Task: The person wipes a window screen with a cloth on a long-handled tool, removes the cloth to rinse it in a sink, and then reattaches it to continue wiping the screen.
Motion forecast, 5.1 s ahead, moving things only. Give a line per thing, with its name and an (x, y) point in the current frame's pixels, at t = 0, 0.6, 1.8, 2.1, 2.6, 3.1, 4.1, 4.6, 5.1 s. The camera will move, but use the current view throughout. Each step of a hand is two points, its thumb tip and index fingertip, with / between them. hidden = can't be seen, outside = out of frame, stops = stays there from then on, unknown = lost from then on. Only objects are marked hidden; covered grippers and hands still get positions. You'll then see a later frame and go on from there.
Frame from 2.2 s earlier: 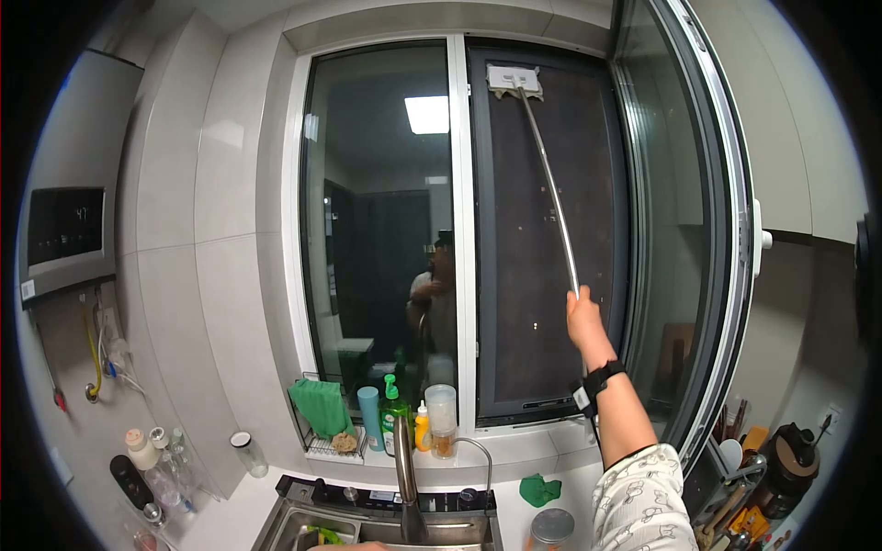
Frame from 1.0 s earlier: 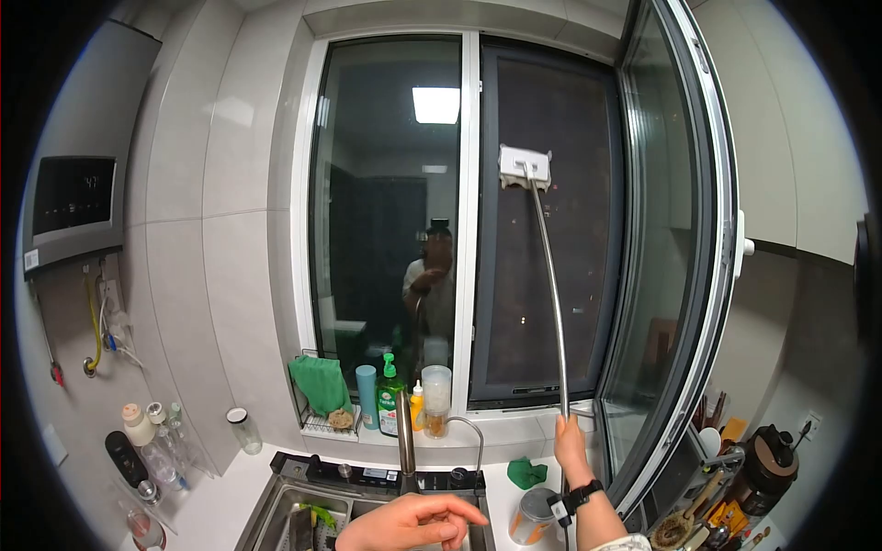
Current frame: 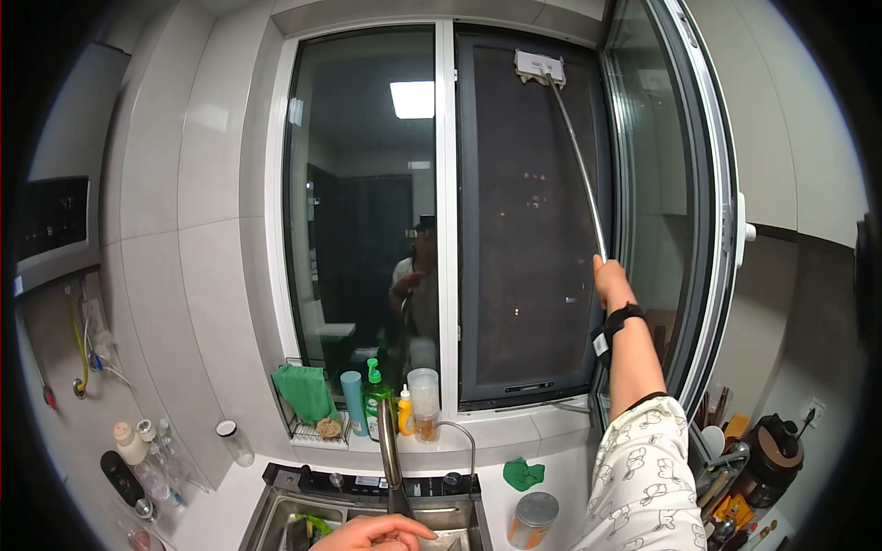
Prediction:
long-handled flat mop with cloth: (595, 220) (605, 215) (602, 267) (579, 326) (556, 311) (516, 331) (546, 364) (456, 365) (465, 379)
left hand: (409, 550)/(430, 539) (410, 544)/(430, 535) outside (429, 495)/(447, 490) (525, 420)/(532, 426) (437, 485)/(439, 441) outside/(452, 524) outside/(343, 542) outside
right hand: (594, 261)/(600, 282) (601, 258)/(605, 276) (595, 311)/(592, 340) (564, 378)/(559, 406) (539, 330)/(514, 350) (539, 267)/(558, 261) (535, 372)/(555, 358) (443, 374)/(474, 357) (450, 398)/(474, 378)

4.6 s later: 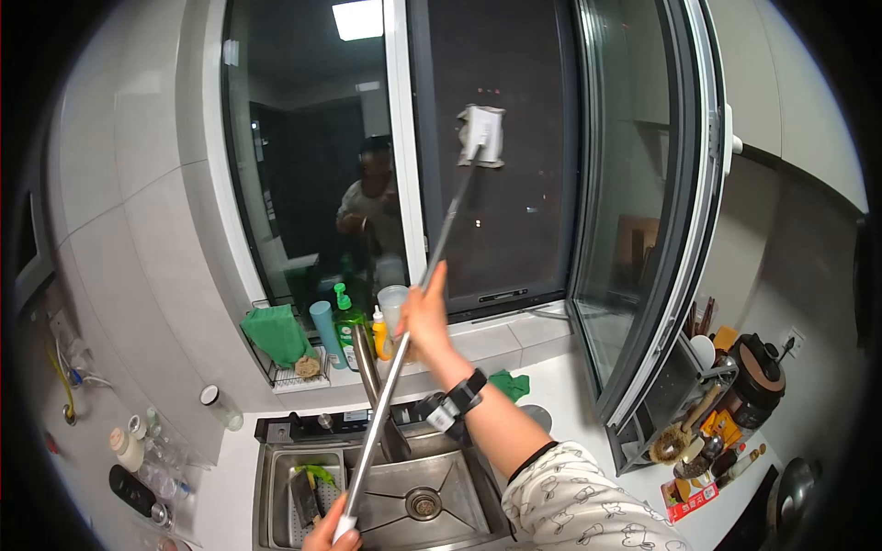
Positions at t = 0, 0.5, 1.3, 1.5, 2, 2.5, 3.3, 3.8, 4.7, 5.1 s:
long-handled flat mop with cloth: (430, 275) (441, 291) (509, 181) (479, 235) (459, 179) (435, 155) (501, 216) (528, 212) (495, 292) (516, 282)
left hand: (359, 533)/(345, 496) (400, 537)/(385, 506) (466, 395)/(457, 371) (445, 451)/(439, 437) (438, 414)/(442, 419) (413, 402)/(420, 409) (452, 441)/(446, 448) (469, 420)/(458, 425) (442, 489)/(435, 488) (464, 472)/(454, 473)
right hand: (416, 287)/(447, 265) (427, 314)/(450, 288) (499, 190)/(517, 174) (470, 250)/(493, 229) (449, 192)/(473, 171) (427, 166)/(450, 144) (485, 226)/(508, 209) (515, 216)/(531, 204) (481, 311)/(503, 293) (507, 289)/(525, 276)

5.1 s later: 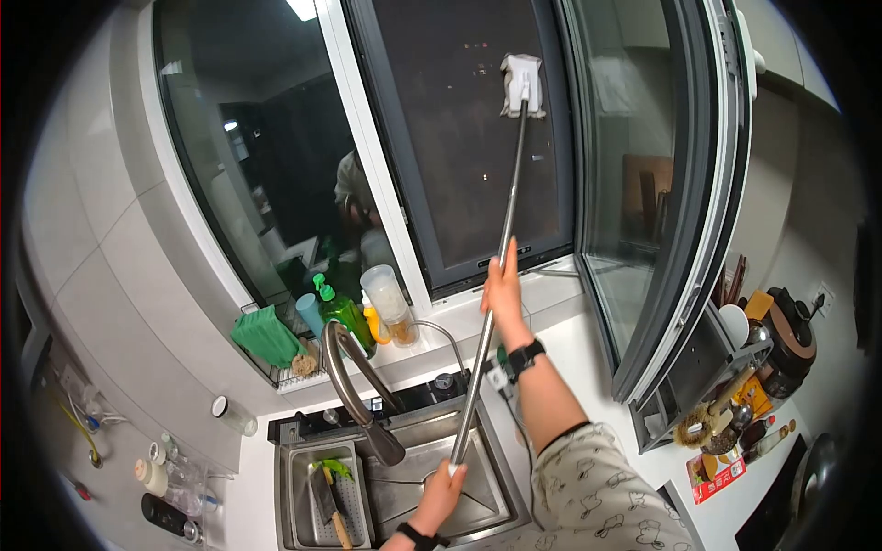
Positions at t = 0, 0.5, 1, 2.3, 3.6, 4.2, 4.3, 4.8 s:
long-handled flat mop with cloth: (503, 251) (442, 298) (430, 313) (453, 277) (552, 358) (545, 293) (553, 322) (586, 372)
left hand: (464, 470)/(455, 470) (427, 528)/(421, 527) (417, 527)/(411, 527) (481, 484)/(481, 470) (584, 385)/(553, 375) (574, 320)/(543, 307) (581, 350)/(552, 338) (610, 382)/(602, 383)
right hand: (493, 260)/(514, 240) (430, 328)/(455, 302) (419, 330)/(443, 302) (490, 506)/(467, 493) (648, 538)/(642, 531) (631, 503)/(624, 494) (641, 516)/(634, 510) (667, 544)/(673, 526)

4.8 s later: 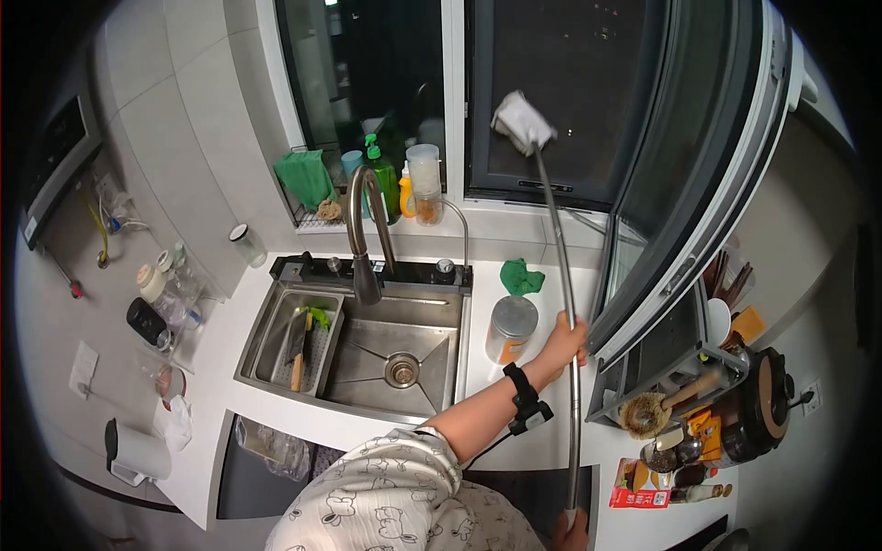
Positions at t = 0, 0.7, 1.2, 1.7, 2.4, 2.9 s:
long-handled flat mop with cloth: (568, 296) (566, 260) (596, 245) (569, 279) (578, 331) (640, 200)
left hand: (585, 318)/(578, 318) (580, 285)/(575, 295) (607, 269)/(603, 281) (582, 304)/(575, 314) (369, 537)/(370, 505) (651, 112)/(619, 108)
right hand: (565, 517)/(579, 505) (565, 488)/(579, 469) (575, 485)/(591, 469) (557, 490)/(574, 475) (562, 523)/(560, 513) (556, 483)/(550, 460)

